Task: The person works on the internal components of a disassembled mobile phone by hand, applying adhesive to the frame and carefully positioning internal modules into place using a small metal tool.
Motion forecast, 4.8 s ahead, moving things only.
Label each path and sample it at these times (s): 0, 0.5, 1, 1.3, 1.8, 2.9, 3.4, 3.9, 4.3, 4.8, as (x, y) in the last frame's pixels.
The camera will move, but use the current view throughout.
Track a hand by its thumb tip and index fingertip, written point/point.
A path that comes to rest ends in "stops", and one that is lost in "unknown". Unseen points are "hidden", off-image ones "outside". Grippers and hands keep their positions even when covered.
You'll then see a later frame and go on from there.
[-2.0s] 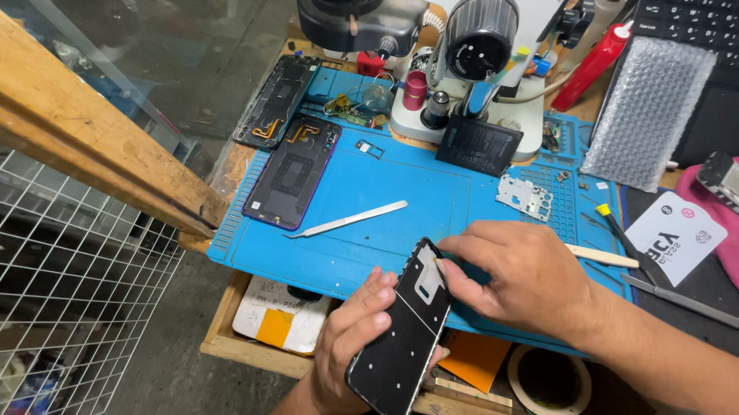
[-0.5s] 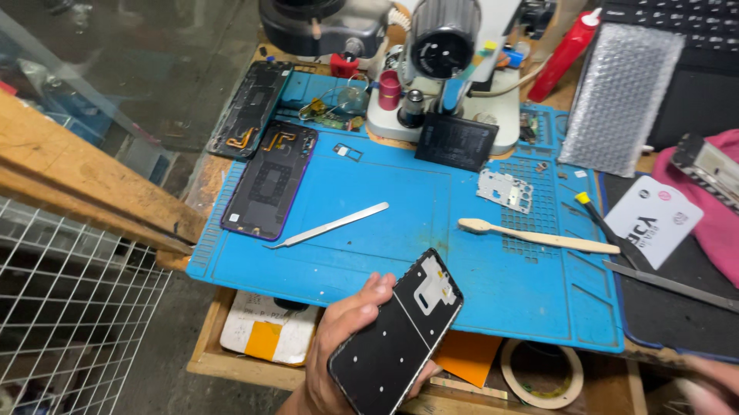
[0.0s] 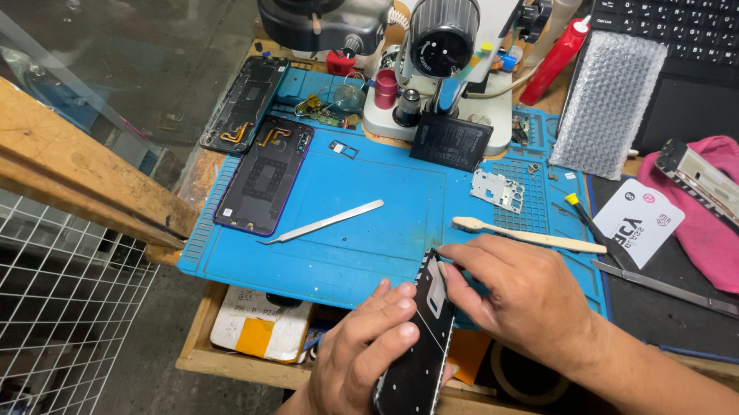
black phone frame with silver plate: (418, 337) (400, 326) (374, 328) (406, 340) (421, 339) (421, 336) (424, 338) (424, 335) (428, 336) (405, 335)
left hand: (453, 371)/(409, 327) (432, 362)/(376, 301) (399, 365)/(338, 290) (441, 374)/(379, 327) (443, 383)/(393, 348) (448, 376)/(399, 337) (449, 377)/(403, 337) (450, 378)/(405, 334) (452, 377)/(410, 335) (437, 375)/(375, 322)
right hand: (444, 274)/(443, 251) (548, 296)/(554, 276) unknown

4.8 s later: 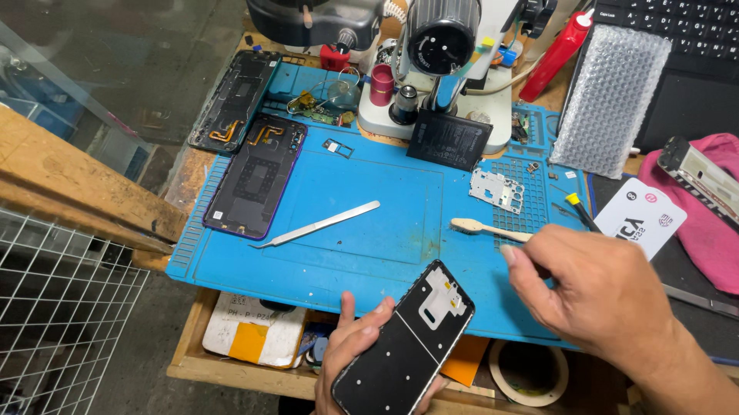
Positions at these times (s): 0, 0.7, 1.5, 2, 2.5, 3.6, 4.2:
black phone frame with silver plate: (404, 342) (401, 341) (404, 338) (378, 258) (419, 246) (448, 260) (452, 268)
left hand: (437, 382)/(374, 329) (435, 380)/(371, 337) (429, 371)/(374, 345) (360, 293)/(331, 169) (358, 219)/(394, 139) (414, 224)/(424, 166) (433, 230)/(428, 169)
right hand: (511, 258)/(524, 252) (474, 252)/(478, 240) (481, 290)/(486, 284) unknown

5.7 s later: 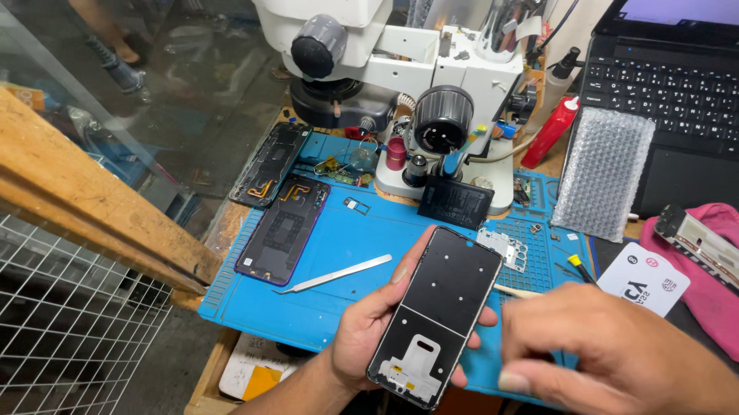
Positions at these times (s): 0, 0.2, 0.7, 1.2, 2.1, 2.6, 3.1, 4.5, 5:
black phone frame with silver plate: (436, 317) (434, 318) (434, 328) (427, 309) (413, 298) (422, 322) (452, 360) (509, 319) (495, 322)
slim metal blade tool: hidden hidden hidden hidden (667, 350) (618, 340) (550, 324) (498, 312) (493, 308)
cream toothbrush: (517, 292) (517, 292) (517, 292) (517, 292) (517, 292) (517, 292) hidden (421, 236) (392, 237)
left hand: (401, 271)/(438, 231) (405, 274)/(439, 232) (417, 275)/(447, 240) (396, 268)/(423, 228) (426, 341)/(382, 259) (411, 379)/(379, 268) outside (375, 268)/(365, 260) (420, 333)/(411, 259)
right hand: (509, 364)/(526, 360) (471, 283)/(471, 260) (471, 289)/(445, 251) (534, 240)/(536, 223) (668, 359)/(674, 347) (679, 334)/(670, 320) (526, 309)/(496, 297) (488, 357)/(475, 274) (491, 309)/(487, 269)

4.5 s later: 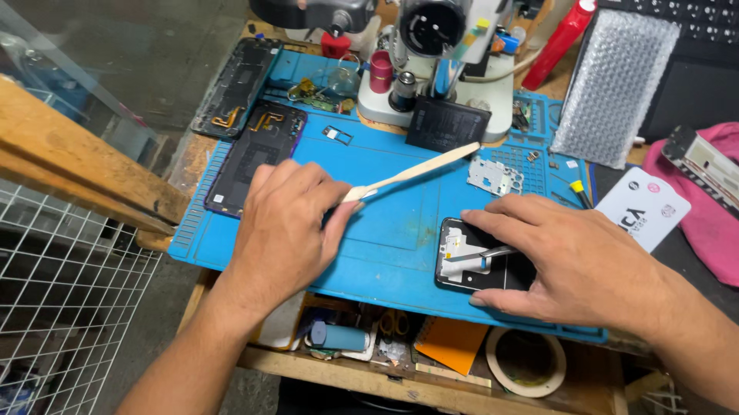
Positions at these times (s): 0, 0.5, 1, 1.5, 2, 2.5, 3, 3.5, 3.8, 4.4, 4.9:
black phone frame with silver plate: (508, 259) (492, 262) (481, 265) (483, 259) stops
cream toothbrush: (412, 172) (380, 174) stops
left hand: (358, 206)/(347, 198) (410, 277)/(400, 194) (433, 303)/(422, 215) (426, 297)/(417, 218) (425, 298)/(417, 216) (425, 296)/(416, 218) stops
right hand: (482, 299)/(471, 212) (488, 249)/(486, 205) (462, 253)/(458, 225) (456, 254)/(459, 241) (444, 261)/(450, 250) (442, 261)/(455, 257) stops

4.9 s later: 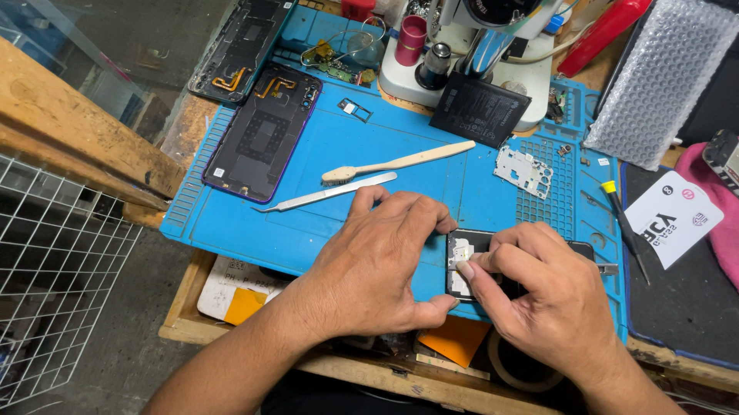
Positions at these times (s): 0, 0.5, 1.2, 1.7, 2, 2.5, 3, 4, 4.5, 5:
right hand: (467, 270)/(485, 268) (466, 271)/(487, 272) (467, 271)/(486, 269) (467, 270)/(484, 269) (467, 270)/(487, 271) (481, 277)/(479, 255) (470, 279)/(476, 262) (465, 278)/(472, 260) (464, 281)/(471, 264) (464, 283)/(469, 266)

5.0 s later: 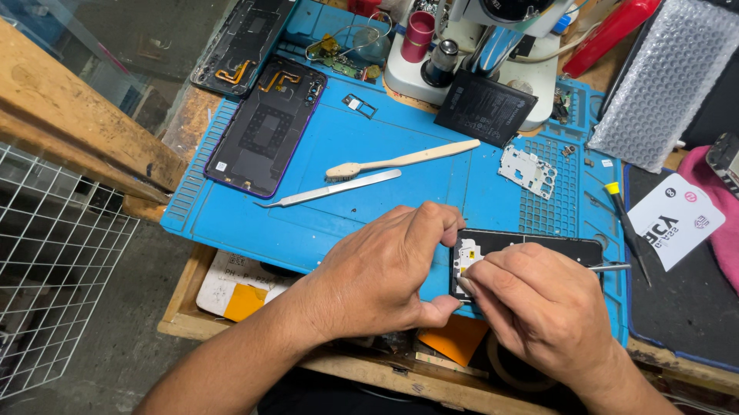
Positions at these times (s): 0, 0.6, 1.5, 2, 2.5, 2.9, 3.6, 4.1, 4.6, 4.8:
slim metal blade tool: (545, 272) (545, 273) (543, 279) (542, 278) (542, 280) (541, 281) (540, 279) (539, 277) (567, 270) (554, 266)
left hand: (454, 306)/(451, 233) (454, 307)/(450, 232) (453, 305)/(453, 233) (453, 304)/(457, 233) (454, 305)/(456, 240) (453, 305)/(455, 242) (443, 301)/(451, 230) (460, 264)/(442, 220) (460, 292)/(455, 223) (458, 300)/(456, 223)
right hand: (470, 284)/(476, 267) (470, 281)/(477, 264) (476, 282)/(486, 265) (473, 282)/(482, 265) (471, 282)/(480, 266) (468, 286)/(476, 271) (460, 298)/(476, 278) (463, 312)/(481, 294) (500, 278)/(501, 253) (477, 263)/(482, 242)

